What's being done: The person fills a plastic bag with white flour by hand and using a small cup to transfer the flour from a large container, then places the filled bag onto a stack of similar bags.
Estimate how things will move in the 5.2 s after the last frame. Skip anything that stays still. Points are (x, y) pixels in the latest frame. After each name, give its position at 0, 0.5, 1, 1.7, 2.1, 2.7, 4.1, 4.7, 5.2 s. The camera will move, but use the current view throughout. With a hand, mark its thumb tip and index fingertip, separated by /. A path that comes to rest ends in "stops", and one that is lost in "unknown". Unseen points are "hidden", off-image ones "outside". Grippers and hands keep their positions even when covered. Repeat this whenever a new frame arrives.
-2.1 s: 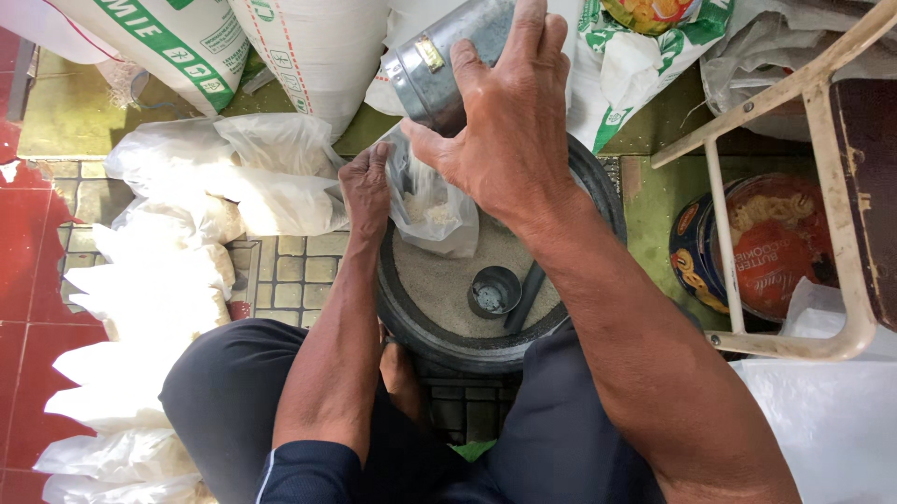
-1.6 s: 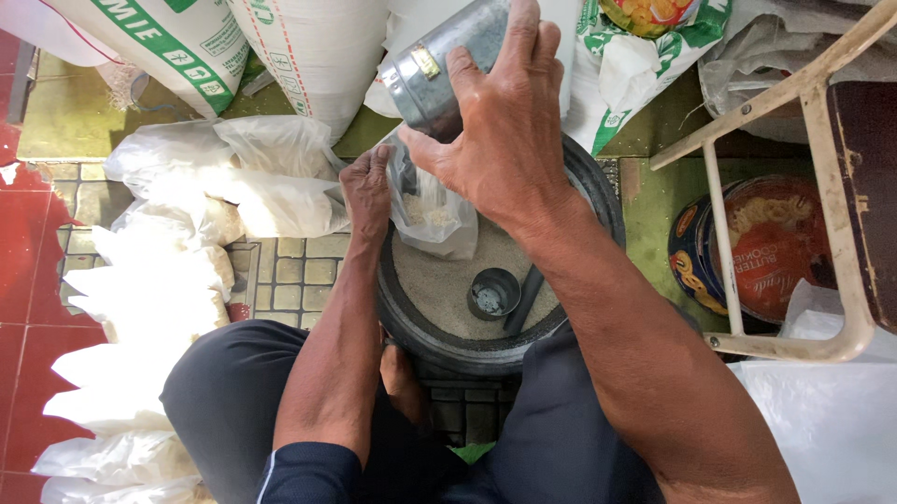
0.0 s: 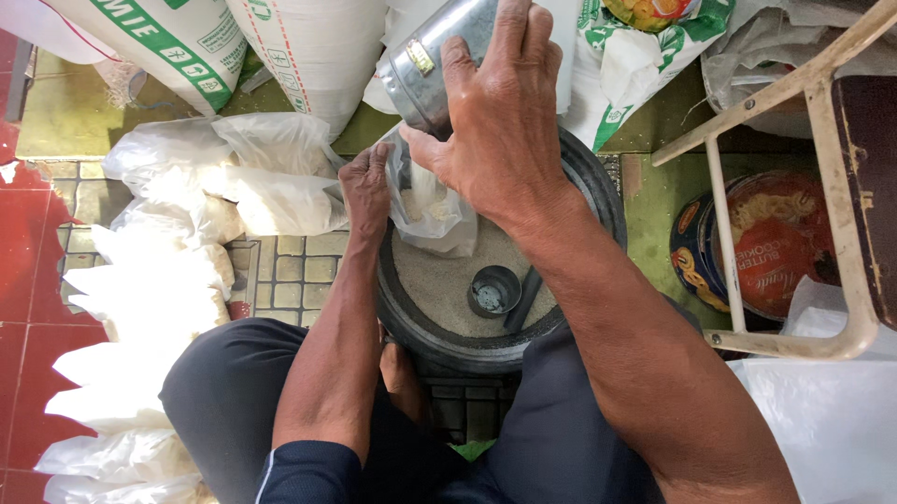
large steel measuring cup: (432, 63) (430, 58) (427, 64) (413, 67) (416, 63) (435, 283) (445, 285) stops
clear plastic bag of flour: (430, 207) (431, 205) (431, 207) (432, 206) (432, 206) (425, 181) (425, 192) (439, 173) (435, 138)
left hand: (383, 145)/(395, 147) (384, 145)/(397, 157) (384, 145)/(397, 154) (382, 146)/(394, 149) (381, 147)/(394, 149) (385, 163)/(391, 159) (396, 169)/(403, 179) (412, 129)/(415, 144) (357, 103)/(387, 113)
right hand: (407, 136)/(462, 48) (399, 138)/(457, 42) (409, 147)/(457, 52) (414, 158)/(424, 52) (418, 150)/(423, 49) (427, 287)/(455, 273) (446, 203)/(453, 218) (488, 187)/(490, 202) (498, 95)/(530, 126)

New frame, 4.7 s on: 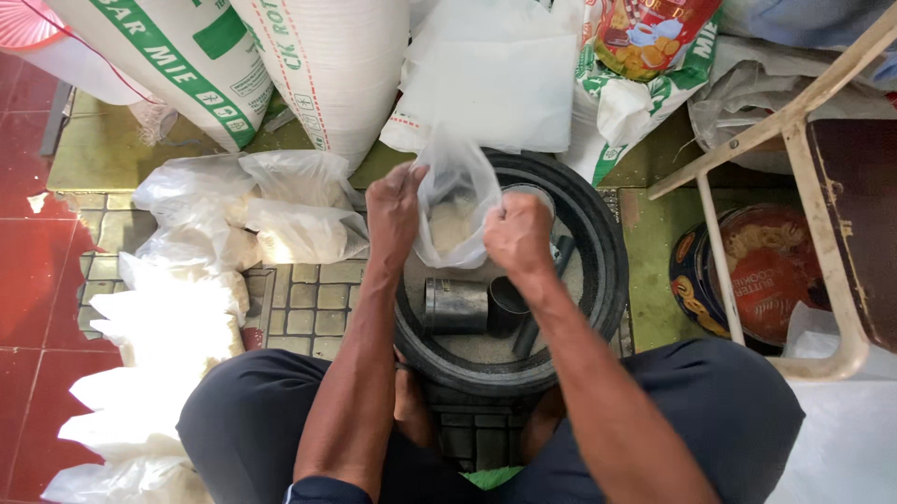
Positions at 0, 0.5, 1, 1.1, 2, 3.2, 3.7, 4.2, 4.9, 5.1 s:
clear plastic bag of flour: (453, 203) (454, 171) (470, 209) (461, 212) (449, 211) (445, 202) (426, 194) (438, 185) (462, 178) (489, 171)
left hand: (430, 164)/(431, 178) (388, 142)/(412, 150) (419, 186)/(414, 180) (416, 193)/(415, 192) (392, 162)/(389, 167) (363, 156)/(366, 159) (287, 113)/(314, 126) (423, 245)/(471, 222) (415, 231)/(469, 211) (399, 235)/(441, 211)
right hand: (497, 216)/(498, 230) (509, 136)/(538, 162) (480, 156)/(514, 160) (485, 175)/(489, 188) (505, 239)/(518, 238) (458, 234)/(476, 209) (486, 187)/(469, 181) (505, 156)/(493, 175) (529, 150)/(517, 186) (595, 144)/(578, 169)

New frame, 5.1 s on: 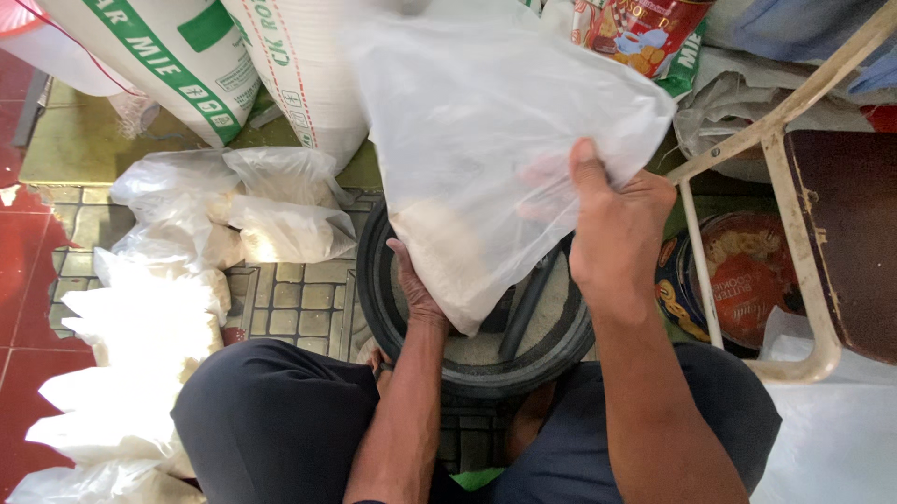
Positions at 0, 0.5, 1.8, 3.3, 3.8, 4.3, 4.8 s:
clear plastic bag of flour: (476, 168) (482, 166) (489, 216) (415, 295) (443, 250) (316, 170) (140, 202)
left hand: (385, 231)/(429, 208) (393, 231)/(426, 211) (438, 199)/(441, 232) (447, 226)/(481, 206) (426, 262)/(453, 246) (239, 169)/(324, 124) (112, 226)/(164, 187)
right hand: (581, 142)/(564, 167) (513, 199)/(508, 197) (546, 235)/(555, 243) (435, 286)/(445, 285) (464, 239)/(484, 250) (395, 249)/(425, 207) (567, 211)/(562, 184)

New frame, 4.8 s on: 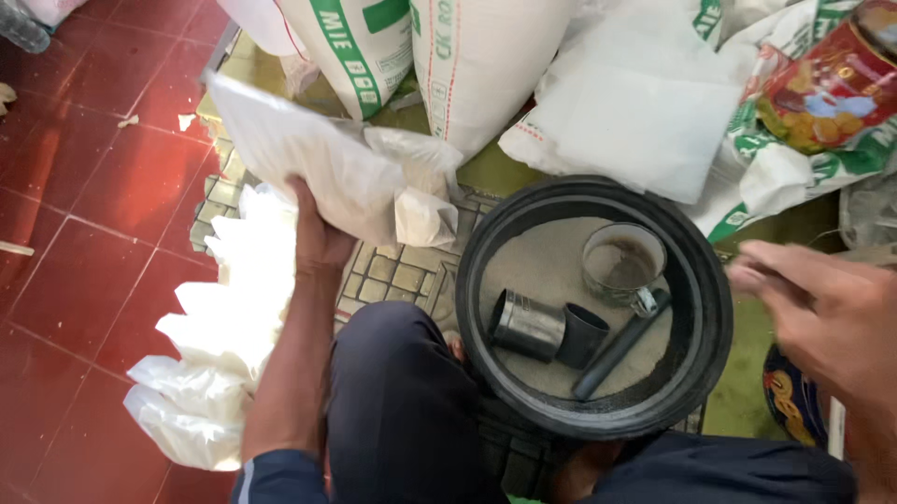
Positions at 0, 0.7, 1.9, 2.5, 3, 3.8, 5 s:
large steel measuring cup: (527, 325) (527, 325) (527, 325) (533, 330) (539, 279) (546, 251) (546, 251)
clear plastic bag of flour: (315, 161) (383, 229) (396, 238) stops
small dark measuring cup: (582, 336) (582, 336) (582, 336) (578, 344) (597, 330) (557, 327) (553, 304)
left hand: (292, 177)/(334, 152) (364, 234)/(383, 230) (404, 206)/(402, 212) (527, 304)/(510, 302) (533, 278)/(523, 275) (519, 316)/(508, 321) (520, 358)/(514, 357)
right hand: (735, 277)/(736, 247) (747, 298)/(750, 259) (646, 318)/(649, 303) (573, 351)/(575, 345) (584, 344)/(582, 345) (602, 314)/(602, 319) (600, 299)/(606, 306)

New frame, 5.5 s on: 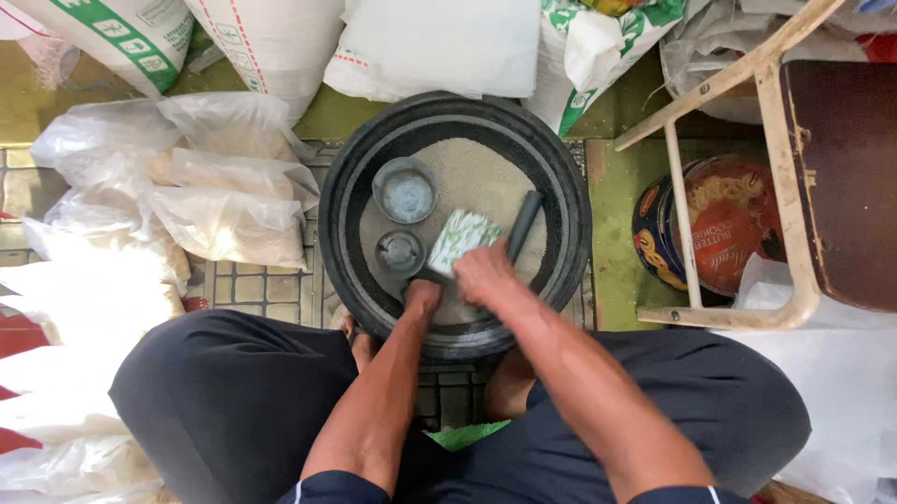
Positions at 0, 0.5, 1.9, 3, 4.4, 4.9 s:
small dark measuring cup: (399, 253) (399, 253) (455, 257) stops
green and white enamel mug: (464, 242) (458, 242) (525, 213) (538, 208) (529, 187) (531, 190)
left hand: (433, 288)/(432, 297) (463, 280)/(462, 281) (455, 272)/(446, 274) (458, 259)/(440, 242) (276, 164)/(281, 170) (373, 288)/(372, 289)
right hand: (465, 279)/(472, 281) (473, 266)/(484, 268) (534, 227)/(554, 243) (536, 232)/(554, 250) (523, 231)/(547, 241) (519, 227)/(543, 243)

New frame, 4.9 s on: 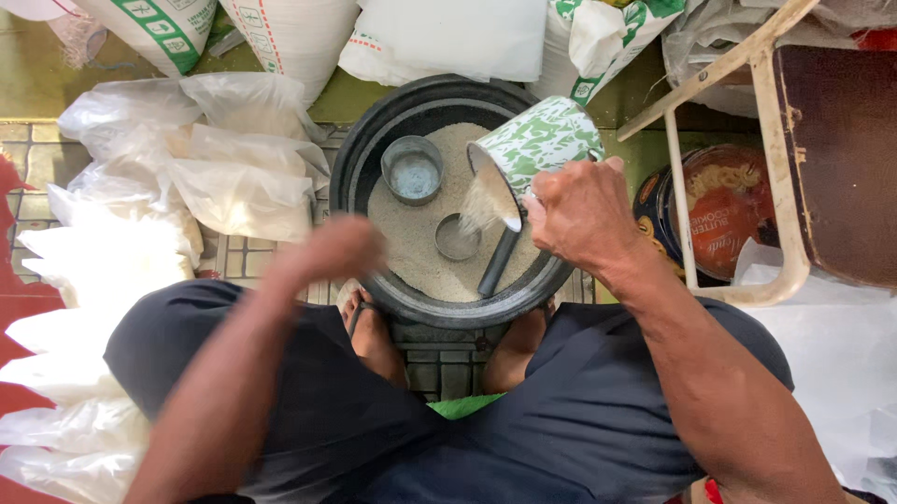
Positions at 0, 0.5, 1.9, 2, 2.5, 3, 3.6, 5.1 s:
green and white enamel mug: (535, 154) (531, 153) (520, 155) (519, 158) (515, 152) (513, 153) (515, 147) (520, 143)
dark gray pipe: (499, 260) (500, 254) (382, 254) (341, 223) (293, 183) (334, 238) (337, 257) hidden
left hand: (382, 256)/(381, 258) (493, 284)/(485, 285) (324, 279)/(324, 250) (251, 253)/(250, 227) (223, 224)/(234, 231) (251, 211)/(255, 211) (165, 173)/(176, 164) (344, 235)/(345, 241)
right hand: (522, 191)/(545, 208) (526, 206)/(540, 208) (519, 214)/(530, 215) (514, 215)/(528, 216) (516, 210)/(521, 207) (516, 213)/(521, 207) (519, 211)/(529, 210) (521, 205)/(534, 209)

